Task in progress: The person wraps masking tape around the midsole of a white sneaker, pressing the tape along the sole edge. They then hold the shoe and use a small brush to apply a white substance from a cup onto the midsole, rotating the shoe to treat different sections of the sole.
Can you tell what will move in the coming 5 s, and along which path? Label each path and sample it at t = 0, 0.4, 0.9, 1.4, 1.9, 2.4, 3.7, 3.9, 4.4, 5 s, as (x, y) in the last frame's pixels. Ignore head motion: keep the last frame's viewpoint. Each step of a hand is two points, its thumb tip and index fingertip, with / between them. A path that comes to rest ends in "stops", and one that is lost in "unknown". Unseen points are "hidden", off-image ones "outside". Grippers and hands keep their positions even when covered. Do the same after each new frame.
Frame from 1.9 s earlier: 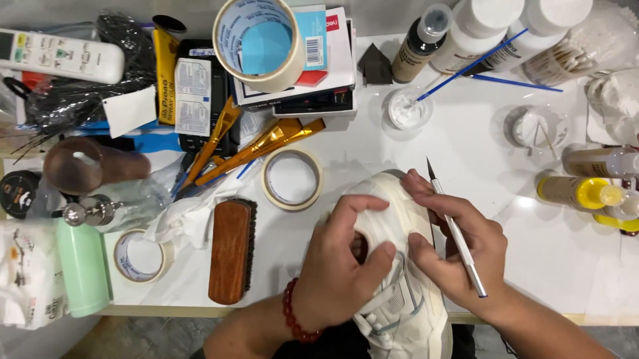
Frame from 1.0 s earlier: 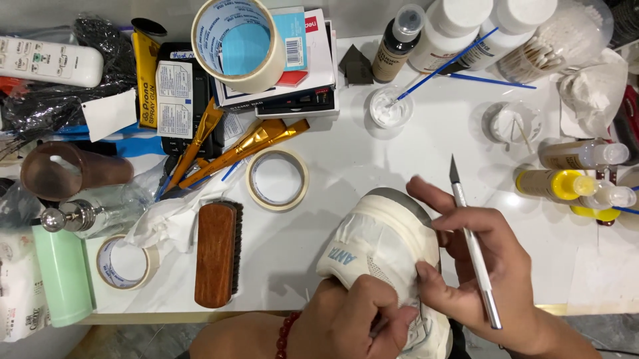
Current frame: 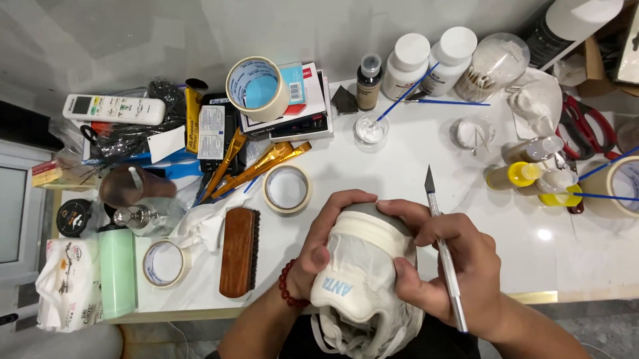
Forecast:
white sneaker: (365, 289) (367, 294) (399, 312) (402, 308) (423, 323) (411, 326) (400, 317) (390, 304) (378, 299) (374, 285)
silver craft knife: (446, 254) (451, 262) (469, 256) (469, 244) (455, 248) (470, 261) (470, 350) outside (424, 306) (421, 303)
left hand: (322, 251)/(371, 200) (331, 266)/(372, 210) (376, 316)/(398, 234) (379, 314)/(396, 226) (418, 348)/(407, 236) (381, 315)/(403, 229) (378, 331)/(373, 231) (373, 308)/(366, 217) (364, 268)/(360, 202) (367, 248)/(350, 192)
right hand: (397, 262)/(425, 238) (403, 277)/(428, 247) (425, 290)/(435, 244) (440, 282)/(438, 246) (424, 290)/(395, 233) (433, 299)/(437, 261) (423, 344)/(435, 343) (407, 336)/(411, 341) (397, 305)/(396, 302) (384, 304)/(393, 295)

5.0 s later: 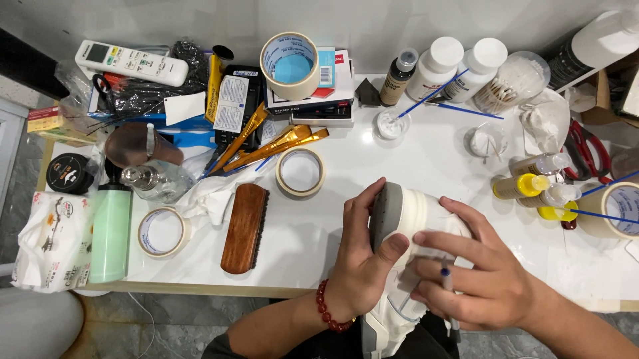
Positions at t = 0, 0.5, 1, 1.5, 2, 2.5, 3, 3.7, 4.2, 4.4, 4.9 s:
white sneaker: (401, 274) (407, 274) (421, 276) (421, 286) (433, 297) (429, 297) (387, 261) (390, 263) (385, 242) (385, 235) (394, 234)
silver craft knife: (449, 294) (471, 272) (500, 263) (481, 286) (501, 268) (495, 251) (481, 192) (444, 192) (465, 225) (457, 226) (464, 221)
left hand: (401, 236)/(379, 183) (396, 237)/(378, 183) (398, 250)/(390, 185) (402, 251)/(386, 189) (422, 300)/(375, 207) (419, 294)/(371, 208) (331, 181)/(408, 190) (384, 206)/(389, 177) (373, 197)/(368, 174) (373, 201)/(366, 171) (374, 209)/(367, 175)
right hand: (409, 294)/(423, 284) (422, 261)/(443, 250) (429, 267)/(477, 241) (435, 279)/(453, 274) (452, 271)/(473, 245) (450, 262)/(463, 231) (434, 212)/(434, 173) (404, 209)/(403, 167) (441, 219)/(436, 215) (423, 223)/(429, 215) (429, 215)/(432, 214)

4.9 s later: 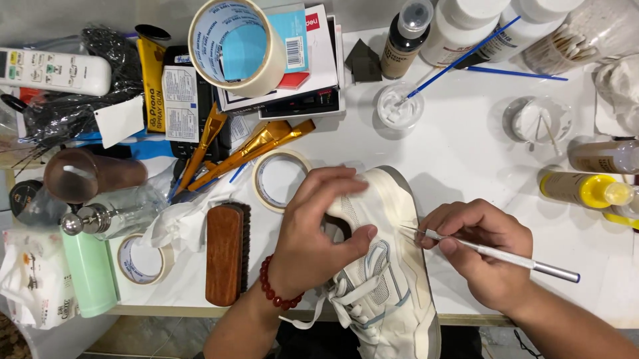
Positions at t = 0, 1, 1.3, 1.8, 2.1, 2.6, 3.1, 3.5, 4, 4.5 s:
silver craft knife: (491, 252) (484, 258) (482, 260) (479, 268) (483, 269) (493, 271) (480, 261) (475, 265) (467, 274) (477, 277)
left hand: (368, 233)/(358, 187) (372, 262)/(382, 235) (372, 260)/(381, 232) (372, 261)/(381, 233) stops
right hand: (442, 238)/(446, 237) (436, 241)/(446, 241) (431, 242)/(443, 242) (430, 248)/(442, 243) (433, 248)/(447, 245) (442, 252)/(452, 250) (432, 245)/(438, 243) (425, 248)/(436, 243) (419, 248)/(436, 247) (429, 253)/(445, 251)

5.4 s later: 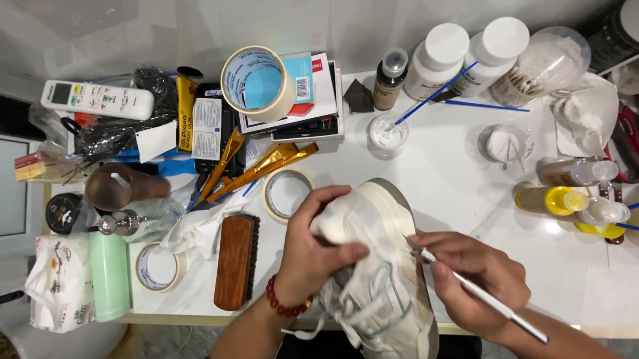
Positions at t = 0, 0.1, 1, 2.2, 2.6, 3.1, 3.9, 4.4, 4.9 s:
white sneaker: (381, 274) (381, 278) (366, 284) (380, 173) (370, 165) (373, 161) (376, 169) stops
silver craft knife: (474, 289) (480, 307) (487, 269) (559, 337) (467, 316) (447, 333) (426, 320) stops
left hand: (364, 246)/(347, 191) (368, 269)/(347, 196) (337, 257)/(344, 192) (357, 275)/(338, 169) (353, 258)/(336, 159) (357, 271)/(333, 175) (364, 277)/(338, 183) stops
right hand: (436, 262)/(445, 261) (432, 275)/(443, 271) (453, 244)/(440, 231) (504, 316)/(479, 289) (429, 271)/(438, 282) (421, 298)/(428, 298) (418, 301)/(430, 305) stops

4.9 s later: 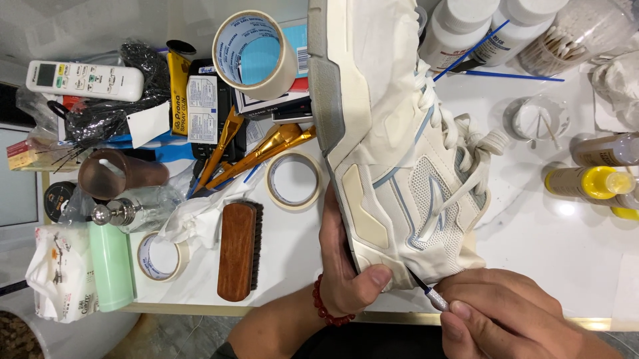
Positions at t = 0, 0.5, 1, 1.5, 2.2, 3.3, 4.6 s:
left hand: (383, 270)/(350, 169) (386, 263)/(350, 170) (385, 257)/(352, 164) (385, 256)/(352, 165) (389, 245)/(352, 164) (384, 234)/(351, 166) (380, 222)/(371, 162)

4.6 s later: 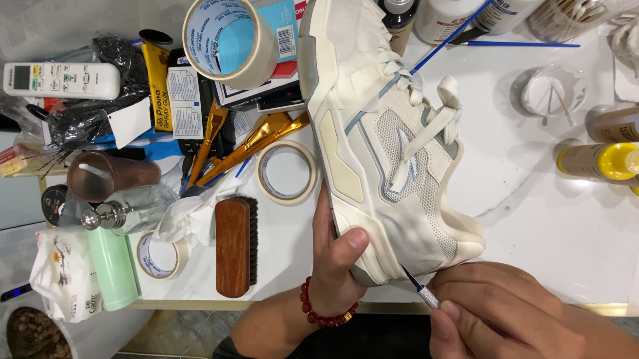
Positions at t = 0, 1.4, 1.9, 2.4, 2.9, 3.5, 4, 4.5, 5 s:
white sneaker: (383, 145) (383, 150) (381, 151) (377, 151) (379, 151) (380, 153) stops
silver craft knife: (444, 315) (437, 320) (434, 323) (431, 324) (433, 324) (441, 329) (435, 321) stops
left hand: (364, 226)/(362, 153) (342, 221)/(366, 157) (339, 218)/(366, 160) (324, 219)/(358, 157) (325, 216)/(363, 161) (324, 213)/(367, 166) (326, 216)/(365, 159) (329, 221)/(366, 160) (330, 227)/(360, 159)
right hand: (430, 294)/(449, 307) (421, 298)/(440, 313) (418, 308)/(442, 314) (414, 315)/(436, 315) (417, 313)/(442, 317) (428, 321)/(451, 329) (422, 312)/(439, 310) (418, 306)/(442, 311) (416, 304)/(437, 309)

